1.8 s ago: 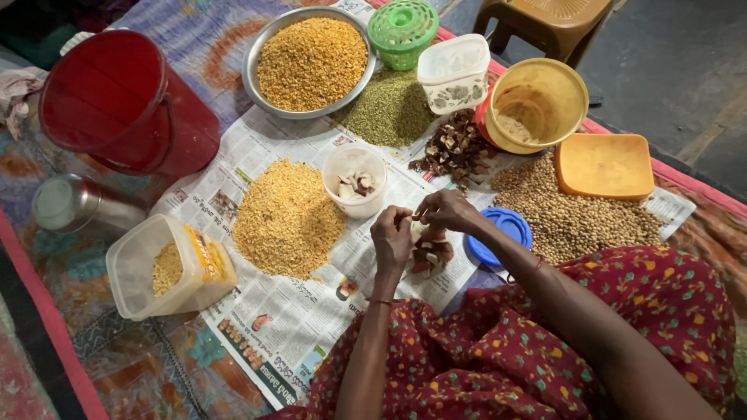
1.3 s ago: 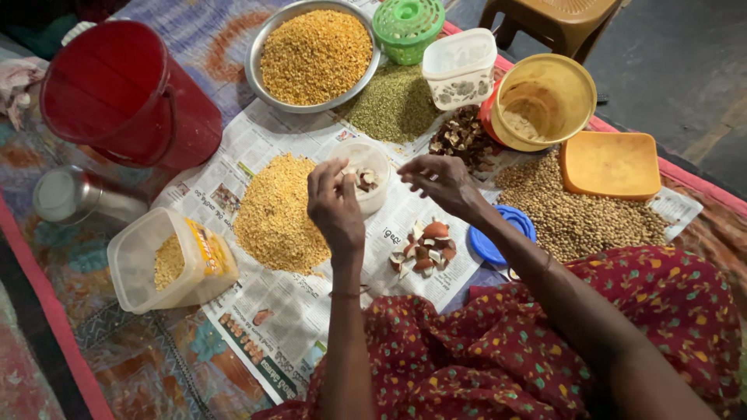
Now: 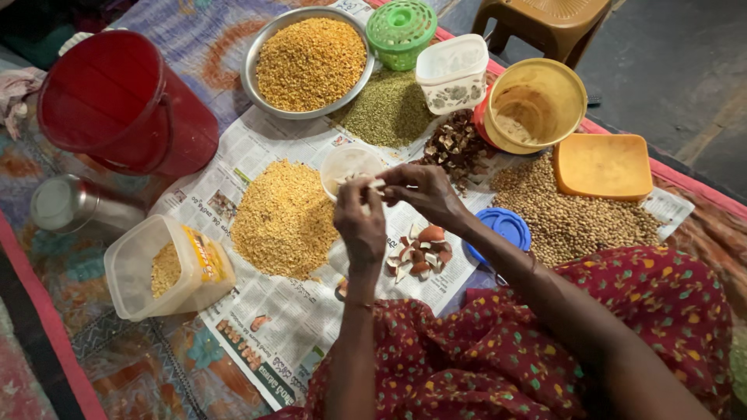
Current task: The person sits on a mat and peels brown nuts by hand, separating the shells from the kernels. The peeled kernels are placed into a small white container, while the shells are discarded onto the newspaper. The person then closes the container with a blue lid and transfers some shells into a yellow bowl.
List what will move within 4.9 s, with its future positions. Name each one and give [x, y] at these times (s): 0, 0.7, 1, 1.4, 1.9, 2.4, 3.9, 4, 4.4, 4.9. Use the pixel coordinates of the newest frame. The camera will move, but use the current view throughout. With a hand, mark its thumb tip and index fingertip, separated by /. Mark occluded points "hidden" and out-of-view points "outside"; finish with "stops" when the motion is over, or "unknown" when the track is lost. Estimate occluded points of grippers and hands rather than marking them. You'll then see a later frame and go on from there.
brown and white nut pieces: [376, 187] [428, 241] [430, 239] [409, 204] [422, 257] [425, 255] [411, 250] [410, 249] [412, 249] [416, 254]
left hand: [371, 187]/[369, 180] [416, 238]/[423, 229] [419, 235]/[422, 228] [407, 209]/[408, 202] [366, 194]/[367, 191] [411, 237]/[408, 226] [398, 238]/[397, 236] stops
right hand: [386, 191]/[381, 178] [433, 239]/[435, 225] [427, 230]/[440, 225] [417, 200]/[424, 197] [401, 195]/[399, 192] [413, 233]/[417, 224] [412, 245]/[412, 239] stops

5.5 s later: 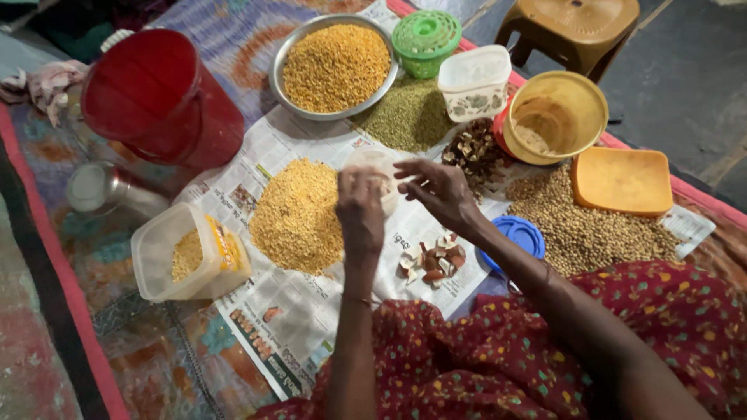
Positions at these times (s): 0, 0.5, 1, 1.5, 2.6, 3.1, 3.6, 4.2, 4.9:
brown and white nut pieces: [386, 182] [418, 249] [418, 239] [389, 181] [409, 193] [418, 265] [410, 254] [364, 157] [420, 256]
left hand: [375, 182]/[377, 176] [400, 237]/[399, 235] [415, 235]/[409, 226] [382, 177]/[384, 173] [406, 194]/[410, 191] [386, 230]/[388, 225] [404, 258]/[402, 251] [358, 161]/[353, 149] [413, 250]/[408, 243]
right hand: [406, 184]/[400, 168] [424, 235]/[420, 227] [420, 228]/[425, 225] [397, 182]/[397, 168] [414, 192]/[418, 194] [408, 243]/[409, 246] [415, 252]/[416, 253] [402, 174]/[401, 160] [420, 244]/[421, 243]

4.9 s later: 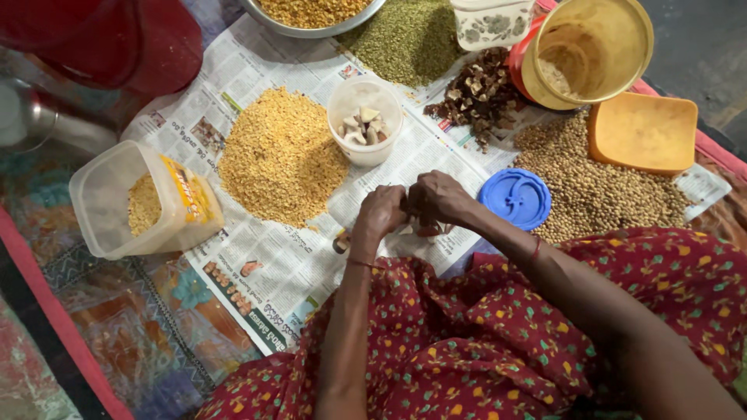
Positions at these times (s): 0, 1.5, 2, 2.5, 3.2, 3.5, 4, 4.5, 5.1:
brown and white nut pieces: [414, 217] [440, 218] [447, 204] [394, 122] [435, 203] [434, 193] [440, 229] [438, 213] [430, 213]
left hand: [406, 209]/[401, 202] [418, 169]/[422, 165] [443, 188]/[438, 189] [390, 120]/[386, 116] [426, 192]/[430, 183] [430, 187]/[431, 184] [367, 125]/[364, 115] [432, 202]/[432, 198] [424, 199]/[422, 192]
right hand: [414, 204]/[415, 203] [447, 158]/[450, 158] [446, 178]/[450, 177] [404, 125]/[405, 118] [435, 193]/[443, 192] [433, 185]/[440, 184] [422, 141]/[425, 136] [434, 203]/[445, 198] [432, 198]/[435, 196]

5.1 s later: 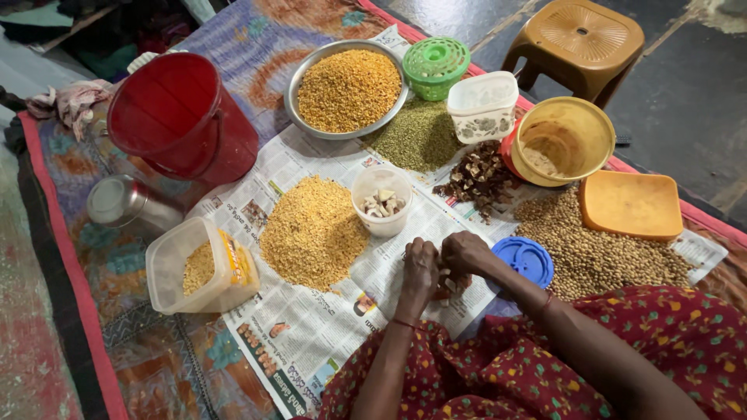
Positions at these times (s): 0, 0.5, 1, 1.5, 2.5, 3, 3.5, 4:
brown and white nut pieces: [444, 273] [423, 219] [448, 281] [447, 265] [388, 200] [444, 271] [444, 269] [428, 236]
left hand: [436, 259]/[433, 252] [420, 218]/[421, 217] [435, 244]/[435, 242] [435, 262]/[437, 252] [389, 199]/[387, 196] [434, 264]/[435, 252] [431, 255]/[431, 247] [426, 236]/[426, 235]
right hand: [446, 259]/[449, 258] [430, 218]/[429, 215] [466, 265]/[467, 249] [446, 255]/[452, 251] [422, 213]/[417, 205] [441, 262]/[450, 260] [446, 246]/[445, 245] [434, 235]/[434, 231]

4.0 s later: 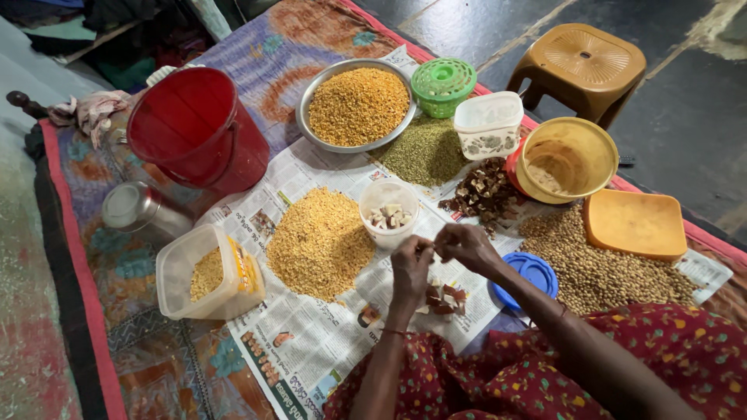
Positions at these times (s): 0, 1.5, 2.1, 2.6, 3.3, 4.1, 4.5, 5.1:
brown and white nut pieces: [433, 247] [436, 259] [408, 209] [428, 276] [426, 260] [423, 243] [391, 220] [430, 278]
left hand: [431, 247]/[431, 246] [427, 259]/[425, 253] [397, 213]/[395, 207] [423, 275]/[418, 264] [423, 256]/[420, 256] [421, 244]/[421, 243] [392, 221]/[390, 219] [424, 270]/[424, 263]
right hand: [439, 246]/[439, 243] [442, 262]/[439, 250] [426, 215]/[421, 201] [431, 274]/[434, 273] [429, 251]/[434, 262] [429, 245]/[427, 243] [422, 223]/[417, 219] [431, 273]/[434, 271]

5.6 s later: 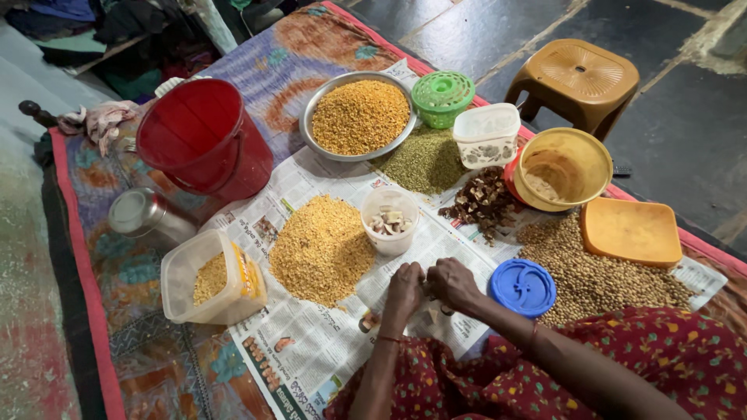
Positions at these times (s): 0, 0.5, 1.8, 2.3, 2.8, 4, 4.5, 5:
brown and white nut pieces: [425, 283] [419, 261] [436, 281] [431, 269] [396, 222] [421, 240] [449, 292] [443, 286]
left hand: [421, 280]/[419, 276] [414, 261]/[413, 264] [426, 272]/[426, 270] [427, 266]/[426, 265] [384, 223]/[379, 214] [420, 245]/[417, 239] [416, 250]/[417, 245] [436, 284]/[435, 280]
right hand: [428, 285]/[432, 281] [421, 261]/[425, 263] [438, 272]/[442, 268] [435, 266]/[434, 266] [415, 228]/[411, 216] [425, 239]/[426, 235] [441, 260]/[443, 255] [447, 273]/[453, 272]

